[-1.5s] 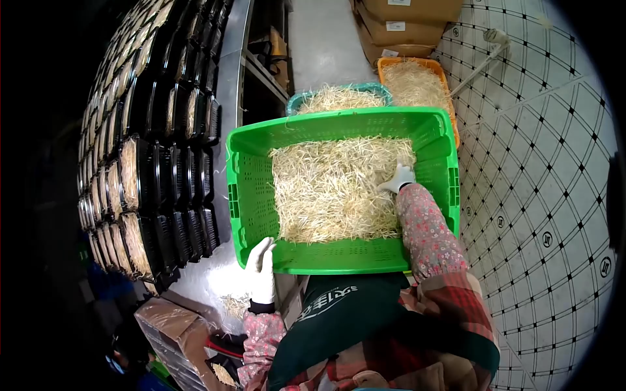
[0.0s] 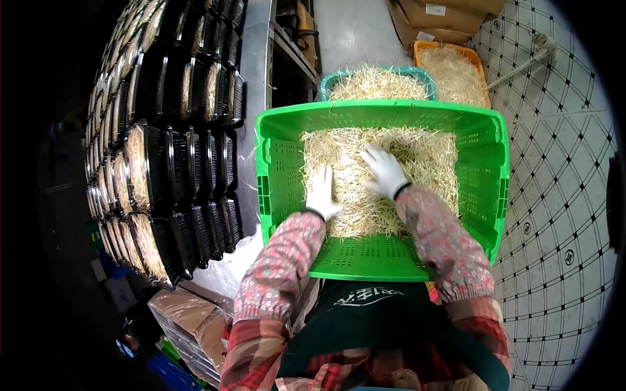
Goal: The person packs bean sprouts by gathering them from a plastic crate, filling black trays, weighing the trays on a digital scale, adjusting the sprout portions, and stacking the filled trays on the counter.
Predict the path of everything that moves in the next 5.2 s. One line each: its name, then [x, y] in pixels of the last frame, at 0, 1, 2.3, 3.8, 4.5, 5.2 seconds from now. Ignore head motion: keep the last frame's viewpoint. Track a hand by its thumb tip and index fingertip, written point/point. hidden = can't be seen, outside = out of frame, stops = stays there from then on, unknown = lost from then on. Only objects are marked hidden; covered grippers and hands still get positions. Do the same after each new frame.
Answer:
black plastic tray: hidden hidden [232, 383] [236, 378] [236, 371] [234, 380]
handful of bean sprouts: hidden [362, 158] [218, 375] [229, 361] outside outside
left hand: [347, 205]/[328, 166] [325, 240]/[336, 214] outside [244, 375]/[227, 373] [243, 369]/[227, 368] [234, 387]/[227, 385]
right hand: [366, 182]/[363, 150] [371, 169]/[369, 143] [230, 346]/[222, 339] [237, 335]/[227, 327] [234, 374]/[215, 369] [198, 339]/[197, 333]

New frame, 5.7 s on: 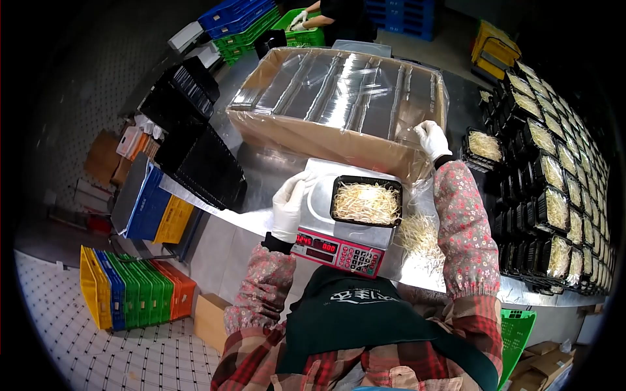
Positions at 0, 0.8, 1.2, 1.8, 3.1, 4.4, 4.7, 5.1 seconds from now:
black plastic tray: [367, 201] [367, 201] [367, 201] [367, 201] [367, 204] [361, 189] stops
clear plastic lid: [413, 117] [337, 180] [360, 207] [336, 207] [367, 202] [360, 187] stops
clear plastic lid: hidden hidden hidden [365, 156] [358, 82] stops
left hand: [301, 182]/[307, 172] [320, 162]/[322, 145] [302, 178]/[302, 162] [291, 195]/[289, 185] [337, 210]/[334, 207] [352, 205]/[360, 218] [358, 206]/[364, 213] [341, 204]/[345, 219]
right hand: [415, 127]/[419, 129] [353, 183]/[347, 171] [398, 224]/[400, 219] [409, 183]/[404, 174] [402, 213]/[405, 214] [399, 168]/[404, 174] [333, 174]/[342, 153] [373, 174]/[376, 176]

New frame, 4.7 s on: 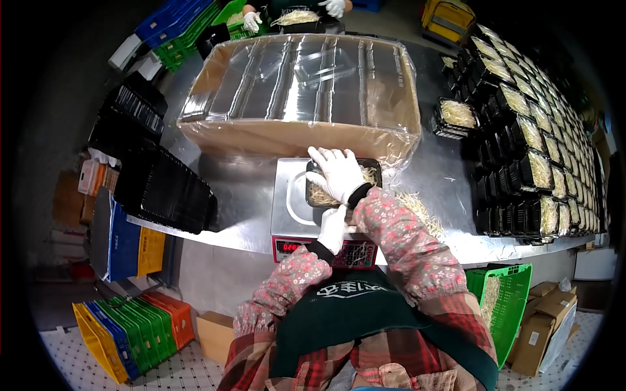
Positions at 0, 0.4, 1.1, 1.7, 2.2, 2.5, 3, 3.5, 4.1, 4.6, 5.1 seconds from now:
black plastic tray: [342, 184] [341, 185] [342, 187] [340, 189] [433, 210] [461, 220] [469, 109] stops
black plastic tray: hidden hidden hidden hidden hidden hidden hidden hidden [131, 181] [119, 168] [441, 207]
clear plastic lid: [342, 183] [341, 184] [342, 186] [340, 188] [434, 209] [463, 219] [470, 107] stops
left hand: [343, 201]/[350, 207] [326, 205]/[332, 219] [316, 214]/[336, 228] [289, 222]/[287, 212] [407, 250]/[412, 236] [328, 157]/[302, 146] [416, 216]/[418, 204] [265, 202]/[240, 186] [156, 190]/[149, 189] [115, 185]/[124, 190] [429, 224]/[434, 224]
right hand: [310, 174]/[316, 149] [353, 165]/[354, 165] [348, 165]/[360, 147] [333, 165]/[336, 140] [452, 206]/[449, 199] [476, 216]/[477, 209] [471, 116]/[475, 122] [476, 130]/[469, 124] [441, 187]/[439, 184] [445, 212]/[443, 208] [433, 298]/[434, 294]

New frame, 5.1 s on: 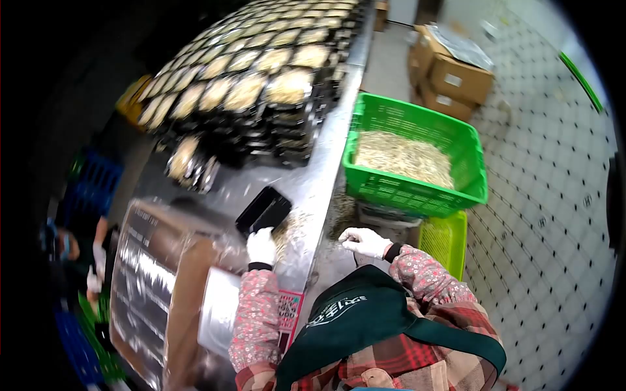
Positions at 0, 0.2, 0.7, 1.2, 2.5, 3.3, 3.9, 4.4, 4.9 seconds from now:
left hand: [268, 235]/[272, 229] [278, 226]/[271, 208] [390, 153]/[384, 144] [369, 180]/[359, 182] [360, 179]/[345, 191] [380, 156]/[377, 156] [382, 152]/[381, 156] [383, 132]/[377, 123] [387, 189]/[383, 165]
right hand: [344, 245]/[342, 240] [412, 212]/[410, 206] [430, 166]/[445, 155] [436, 176]/[438, 167] [398, 143]/[402, 129] [408, 147]/[405, 148] [393, 142]/[393, 146] [390, 135]/[391, 129] [405, 190]/[399, 166]

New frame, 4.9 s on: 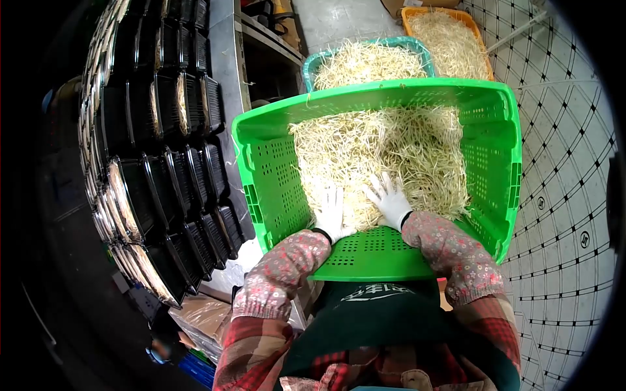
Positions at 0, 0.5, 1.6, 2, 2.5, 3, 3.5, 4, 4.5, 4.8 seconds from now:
black plastic tray: [243, 305] [243, 305] [243, 305] [243, 305] [250, 282] [241, 321] [266, 353] [270, 357] stops
handful of bean sprouts: hidden [379, 162] [335, 190] [344, 181] [350, 195] [245, 334] [263, 383] [266, 368] stops
left hand: [352, 233]/[339, 190] [335, 219]/[333, 196] [322, 211]/[328, 201] [226, 319]/[217, 321] [249, 305]/[249, 308] [233, 344]/[224, 348] [267, 375]/[261, 367] stops
right hand: [381, 220]/[364, 186] [389, 168]/[387, 150] [349, 207]/[341, 169] [350, 193]/[351, 159] [365, 215]/[354, 173] [265, 337]/[229, 326] [266, 382]/[255, 383] [280, 375]/[263, 373] [260, 361]/[259, 359] [245, 369]/[242, 365]

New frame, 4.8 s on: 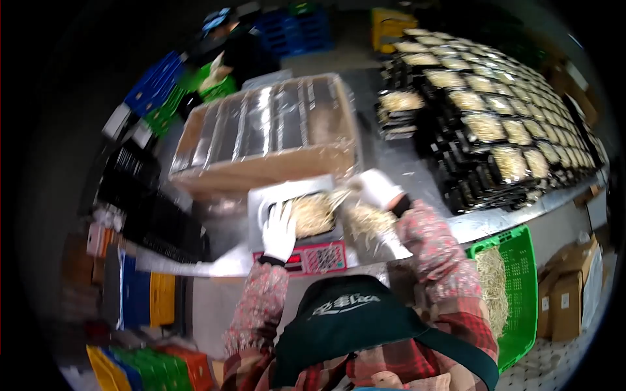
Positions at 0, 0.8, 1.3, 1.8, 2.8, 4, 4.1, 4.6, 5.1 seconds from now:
clear plastic lid: hidden hidden hidden hidden hidden [312, 214] [312, 214] [297, 216] [299, 214]
handful of bean sprouts: [310, 215] [301, 217] [310, 214] [298, 215] [314, 213] [309, 218] [309, 218] [296, 217] [299, 216]
left hand: [293, 220]/[289, 205] [289, 216]/[272, 191] [311, 223]/[296, 200] [297, 229]/[268, 199] [311, 215]/[302, 197] [278, 233]/[267, 206] [286, 227]/[279, 210] [260, 204]/[259, 204] [267, 212]/[270, 212]
right hand: [351, 194]/[351, 189] [374, 200]/[378, 196] [328, 207]/[328, 201] [308, 203]/[306, 198] [306, 138]/[312, 121] [338, 210]/[331, 183] [333, 208]/[330, 183] [309, 189]/[314, 183] [305, 187]/[313, 188]

